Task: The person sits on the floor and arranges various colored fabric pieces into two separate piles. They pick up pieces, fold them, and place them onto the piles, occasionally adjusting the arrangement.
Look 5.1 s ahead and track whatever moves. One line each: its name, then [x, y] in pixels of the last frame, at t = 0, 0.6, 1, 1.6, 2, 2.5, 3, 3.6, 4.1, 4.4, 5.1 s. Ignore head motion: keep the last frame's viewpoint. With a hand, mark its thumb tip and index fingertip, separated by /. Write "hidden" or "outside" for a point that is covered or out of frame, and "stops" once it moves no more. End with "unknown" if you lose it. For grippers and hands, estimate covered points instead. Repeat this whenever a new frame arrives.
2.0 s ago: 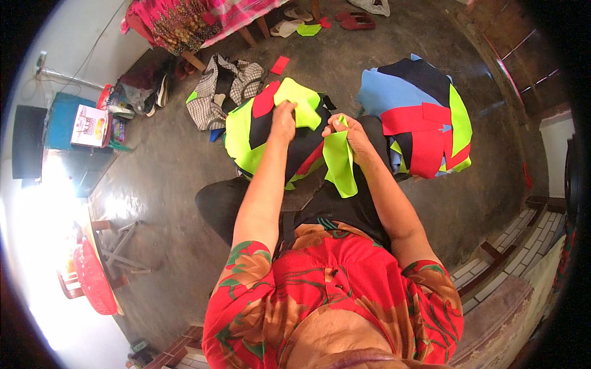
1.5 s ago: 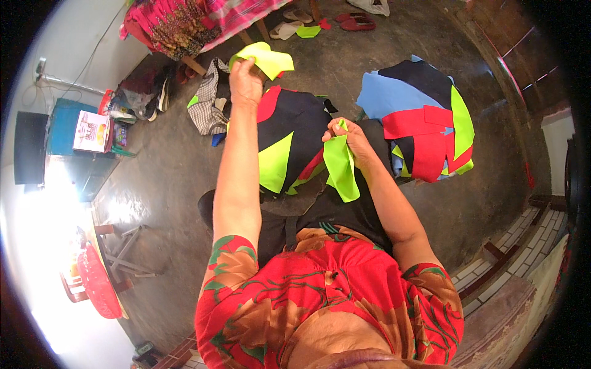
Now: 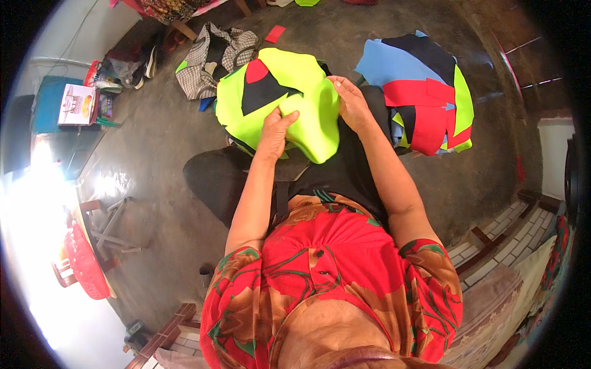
neon yellow fabric piece: [314, 125] [304, 115] [301, 117] stops
neon yellow fabric piece: [464, 101] [464, 101] [464, 101] [464, 101] [464, 101] [464, 101] [462, 95] [324, 117] [305, 127] [288, 99] [254, 81]
left hand: [300, 113]/[301, 104] [286, 104]/[281, 93] [283, 120]/[272, 108] [271, 113]/[266, 97] [290, 129]/[288, 110] [291, 129]/[289, 110] [291, 129]/[289, 109] [295, 118]/[301, 114] [281, 124]/[290, 113] [274, 107]/[271, 91] [243, 105]/[231, 91]
right hand: [334, 83]/[326, 81] [342, 78]/[327, 77] [331, 85]/[323, 84] [329, 86]/[321, 88] [322, 89]/[316, 90] [424, 92]/[434, 80] [457, 104]/[460, 101] [350, 94]/[338, 92] [323, 107]/[316, 108] [323, 109]/[317, 107] [316, 112]/[311, 115]

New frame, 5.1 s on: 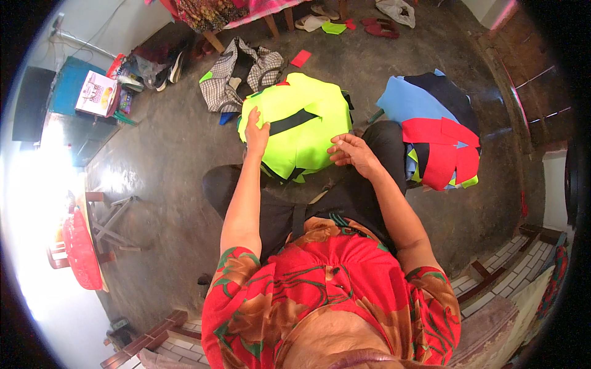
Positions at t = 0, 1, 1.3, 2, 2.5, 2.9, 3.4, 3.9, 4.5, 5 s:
red rectangular fabric strip: [459, 132] [459, 132] [455, 131] [466, 127] [444, 131] [443, 133] [427, 121] [330, 174] [322, 162] [290, 103]
red tapered fabric strip: [423, 130] [423, 130] [423, 130] [423, 130] [423, 130] [414, 125] [415, 113] [321, 159] [330, 145] [338, 149]
left hand: [268, 123]/[259, 108] [297, 164]/[298, 145] [297, 164]/[298, 145] [297, 163]/[299, 145] [298, 164]/[300, 146] [299, 163]/[300, 145] [301, 162]/[301, 144] [317, 161]/[316, 146] [311, 152]/[311, 149] [285, 98]/[282, 87]
right hand: [339, 140]/[333, 143] [419, 127]/[420, 120] [446, 144]/[457, 132] [466, 129]/[469, 129] [413, 146]/[417, 129] [416, 136]/[420, 130] [427, 119]/[426, 120] [327, 155]/[325, 158] [332, 141]/[328, 147] [343, 134]/[337, 139]

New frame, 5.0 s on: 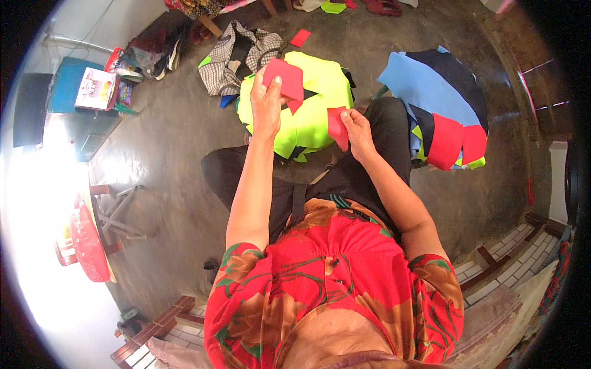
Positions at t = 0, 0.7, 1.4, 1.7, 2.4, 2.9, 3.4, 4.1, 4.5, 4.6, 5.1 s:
red rectangular fabric strip: [284, 81] [300, 95] [289, 98] stops
red tapered fabric strip: [338, 127] [333, 128] [333, 130] [326, 130] [305, 129] [272, 104] stops
wide red fabric piece: [445, 142] [445, 142] [445, 142] [445, 142] [445, 142] [445, 142] [445, 142] [446, 143] [444, 142] [445, 144] [350, 110]
left hand: [279, 77]/[276, 66] [282, 104]/[272, 92] [269, 121]/[263, 114] [305, 131]/[305, 124] [293, 122]/[297, 120] [259, 108]/[246, 99] [287, 133]/[279, 115] [287, 131]/[279, 114] stops
right hand: [343, 112]/[337, 117] [336, 115]/[331, 119] [335, 116]/[329, 119] [329, 119]/[325, 122] [333, 117]/[328, 117] [331, 120]/[326, 121] [323, 125]/[319, 124] [460, 145]/[467, 144] [456, 145]/[461, 146] [461, 145]/[465, 147] [361, 96]/[361, 88]

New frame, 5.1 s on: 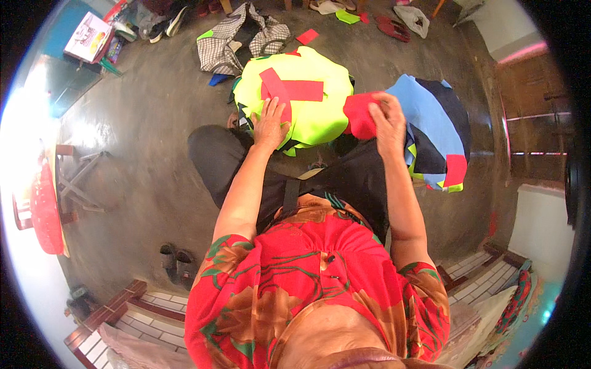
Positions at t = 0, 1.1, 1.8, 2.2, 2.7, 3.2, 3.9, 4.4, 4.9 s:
wide red fabric piece: [362, 115] [315, 89] stops
short red fabric piece: [455, 170] [455, 170] [455, 170] [455, 170] [452, 164] [460, 163] [337, 141] [307, 139] [277, 77]
right hand: [373, 106]/[375, 98] [314, 119]/[314, 100] [316, 117]/[317, 108] [326, 129]/[325, 111] [444, 164]/[460, 160] [456, 168]/[458, 166] [356, 128]/[344, 125] [337, 128]/[330, 129] [334, 130]/[328, 132]

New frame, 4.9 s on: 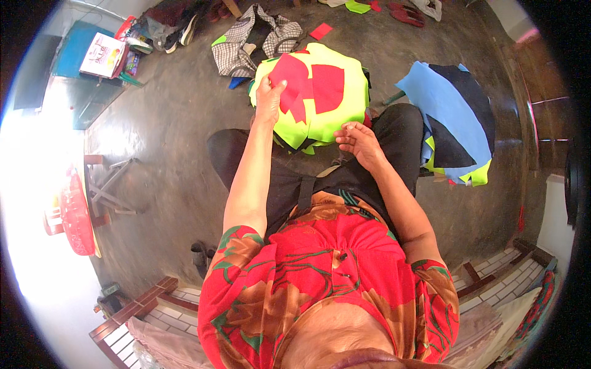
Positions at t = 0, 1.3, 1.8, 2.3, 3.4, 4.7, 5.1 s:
short red fabric piece: [289, 77] [295, 88] stops
long navy fabric piece: [471, 96] [471, 96] [471, 96] [471, 96] [470, 95] [398, 91] [321, 153]
left hand: [287, 81]/[281, 70] [311, 116]/[303, 94] unknown
right hand: [350, 126]/[345, 128] [346, 129]/[341, 131] [339, 128]/[335, 132] [414, 124]/[421, 112] [462, 106]/[470, 100] [416, 97]/[419, 94] [321, 148]/[319, 142]

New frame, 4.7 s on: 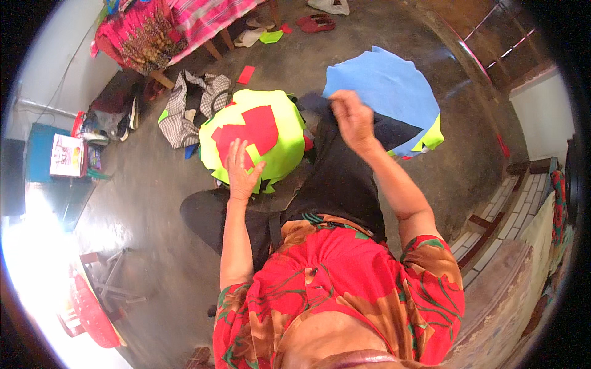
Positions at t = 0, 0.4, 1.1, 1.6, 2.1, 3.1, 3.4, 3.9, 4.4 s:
long navy fabric piece: [319, 104] [279, 190] [266, 174] [252, 140] [237, 116] stops
left hand: [265, 164]/[244, 143] [286, 190]/[273, 176] [247, 182]/[244, 173] [215, 164]/[214, 155] [222, 165]/[223, 156] [243, 172]/[238, 151] [241, 171]/[239, 150] [243, 168]/[241, 151] [238, 174]/[233, 154]
right hand: [333, 102]/[334, 98] [274, 185]/[271, 181] [286, 170]/[285, 163] [283, 115]/[277, 113] [288, 111]/[275, 108] [301, 141]/[295, 134] [299, 139]/[293, 132] [302, 141]/[296, 134] [292, 144]/[288, 136]

